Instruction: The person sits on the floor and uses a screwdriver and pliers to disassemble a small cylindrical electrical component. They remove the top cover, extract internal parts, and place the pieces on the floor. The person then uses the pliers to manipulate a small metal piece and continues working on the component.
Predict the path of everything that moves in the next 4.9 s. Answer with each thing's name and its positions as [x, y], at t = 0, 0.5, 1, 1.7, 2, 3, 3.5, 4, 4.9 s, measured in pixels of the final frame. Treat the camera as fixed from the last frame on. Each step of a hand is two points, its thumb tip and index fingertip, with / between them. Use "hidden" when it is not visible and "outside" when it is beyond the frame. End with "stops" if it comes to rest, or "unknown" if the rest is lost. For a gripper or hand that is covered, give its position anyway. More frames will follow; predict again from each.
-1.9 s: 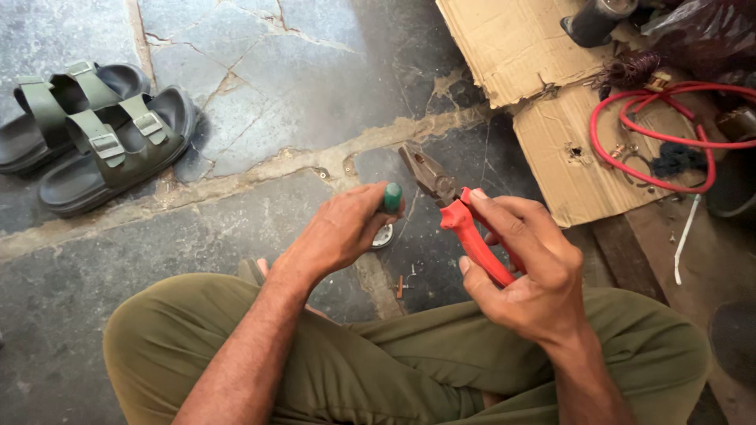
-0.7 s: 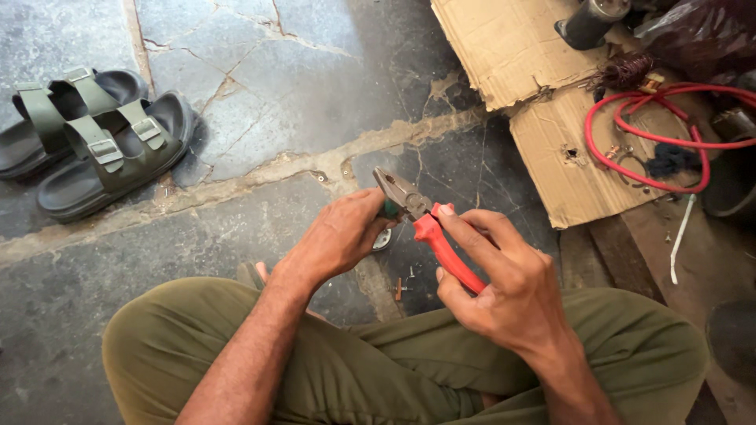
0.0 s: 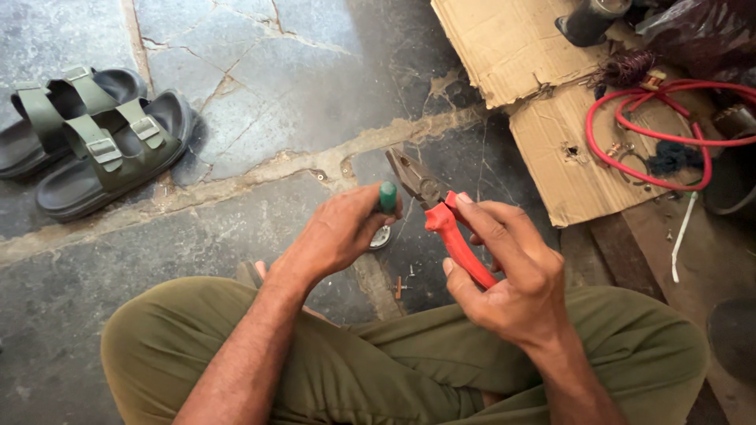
red-handled pliers: [441, 216] [439, 217] [440, 216] [455, 206] [451, 208] [539, 255] [480, 203] [482, 200] [472, 205]
green-handled screwdriver: [386, 198] [390, 201] [384, 197] [384, 194] [390, 201] [397, 202] [389, 198] [387, 197] [400, 213]
right hand: [455, 257]/[462, 196] [453, 262]/[461, 201] [455, 259]/[461, 197] [464, 251]/[482, 188] [460, 253]/[476, 189] [496, 270]/[560, 205] [473, 248]/[500, 184] [478, 241]/[510, 177] [472, 246]/[500, 180]

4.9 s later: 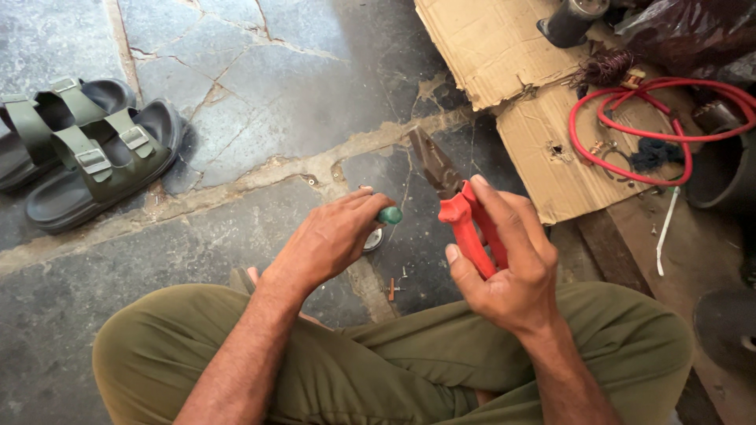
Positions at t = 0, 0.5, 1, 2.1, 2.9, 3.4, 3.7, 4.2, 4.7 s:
red-handled pliers: [456, 205] [423, 232] [566, 274] [461, 212] [456, 215] [452, 218] [450, 219] [424, 228] [623, 299]
right hand: [457, 246]/[481, 180] [439, 266]/[431, 212] [496, 279]/[530, 206] [463, 249]/[476, 184] [459, 252]/[472, 185] [456, 253]/[468, 188] [455, 255]/[467, 189] [441, 267]/[433, 208] [540, 286]/[628, 230]

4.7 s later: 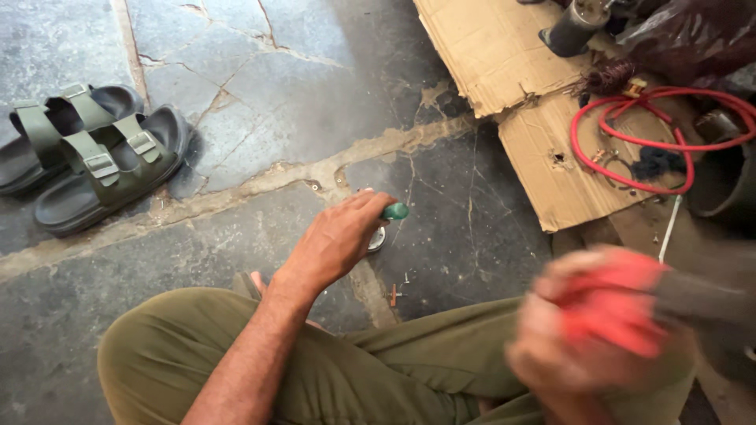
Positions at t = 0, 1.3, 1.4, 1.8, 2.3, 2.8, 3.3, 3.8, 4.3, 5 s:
red-handled pliers: [620, 301] [489, 216] [492, 219] [478, 237] [607, 306] [470, 222] [440, 226] [424, 228] stops
green-handled screwdriver: [395, 213] [379, 210] [379, 211] [384, 213] [386, 213] [368, 197] [389, 242] [374, 274] [390, 274] [390, 274]
cylindrical metal component body: [376, 238] [376, 238] [376, 238] [376, 238] [376, 238] [376, 238] [376, 238] [347, 215] [347, 222] [370, 246]
round black component cap: hidden hidden hidden hidden hidden [321, 187] [321, 187] [321, 187] [346, 185] [407, 225]
left hand: [377, 219]/[388, 202] [370, 215]/[377, 201] [368, 213]/[377, 201] [365, 217]/[378, 199] [369, 217]/[383, 203] [362, 206]/[367, 190] [378, 259]/[375, 241] [357, 204]/[309, 205] [366, 227]/[318, 184] [390, 258]/[380, 222]
right hand: [538, 289]/[624, 233] [462, 247]/[483, 180] [461, 249]/[480, 183] [442, 263]/[446, 203] [477, 252]/[537, 202] [455, 246]/[479, 179] [432, 254]/[457, 205] [403, 267]/[386, 251] [417, 250]/[416, 220] [418, 212]/[422, 219]

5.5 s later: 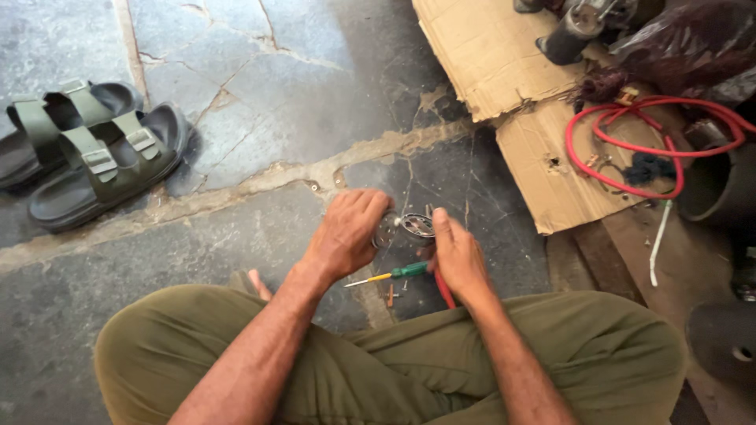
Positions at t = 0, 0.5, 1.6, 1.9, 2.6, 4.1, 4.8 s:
cylindrical metal component body: [380, 229] [381, 218] [373, 222] [369, 213] [375, 204] [427, 218] [439, 196]
round black component cap: [418, 227] [422, 223] [427, 231] [414, 215] [410, 227] [431, 250] [428, 241]
left hand: [375, 230]/[388, 205] [369, 225]/[388, 199] [385, 218]/[402, 201] [379, 216]/[388, 189] [368, 215]/[392, 188] [388, 245]/[412, 214] [386, 241]/[407, 207]
right hand: [436, 210]/[438, 212] [417, 224]/[427, 206] [439, 214]/[412, 231] [399, 256]/[416, 206] [419, 224]/[450, 186] [418, 262]/[454, 210] [421, 264]/[449, 221]

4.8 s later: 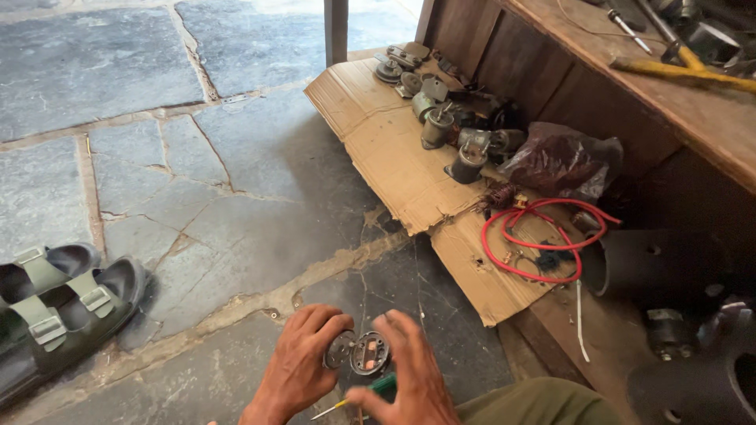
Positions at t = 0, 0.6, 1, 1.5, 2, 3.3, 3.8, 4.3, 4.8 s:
cylindrical metal component body: [338, 349] [341, 357] [341, 359] [335, 350] [328, 340] [354, 352] [351, 357] [321, 353] [305, 351]
round black component cap: [370, 353] [375, 360] [374, 372] [364, 359] [377, 360] hidden hidden [429, 385] [429, 385]
left hand: [333, 360]/[346, 325] [330, 367]/[350, 333] [330, 372]/[350, 336] [328, 361]/[345, 324] [331, 350]/[335, 312] [358, 373]/[356, 327] [358, 378]/[359, 329] [326, 374]/[330, 330] [303, 369]/[312, 327]
right hand: [368, 376]/[387, 329] [377, 355]/[388, 326] [362, 386]/[376, 352] [351, 395]/[374, 332] [385, 345]/[370, 356] [344, 366]/[359, 332] [348, 354]/[362, 335] [364, 382]/[356, 359] [374, 369]/[377, 361]

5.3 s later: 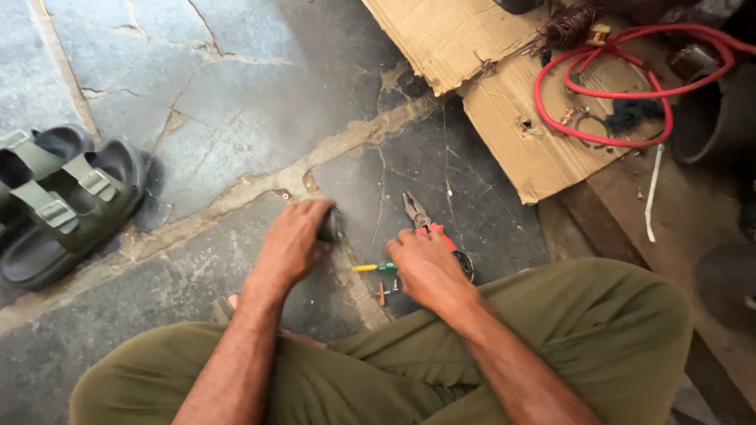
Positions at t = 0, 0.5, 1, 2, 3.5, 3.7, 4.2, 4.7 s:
red-handled pliers: [430, 229] [428, 219] [426, 212] [430, 224] [442, 198] [549, 216] [501, 199] [456, 197]
green-handled screwdriver: [379, 267] [416, 218] [376, 207] [382, 210] [380, 215] [380, 216] [367, 200] [378, 222]
cylindrical metal component body: [330, 224] [375, 237] [369, 242] [369, 242] [369, 242] [369, 242] [369, 242] hidden
left hand: [328, 247]/[332, 201] [384, 247]/[384, 212] [374, 225]/[379, 204] [378, 228]/[385, 207] [374, 230]/[379, 209] [372, 233]/[378, 213] [368, 221]/[371, 200] [372, 235]/[375, 223]
right hand: [404, 264]/[396, 253] [388, 229]/[399, 212] [417, 255]/[433, 220] [410, 238]/[439, 211] [439, 232]/[443, 155] [473, 205]/[504, 179] [465, 222]/[470, 195] [432, 240]/[456, 207]

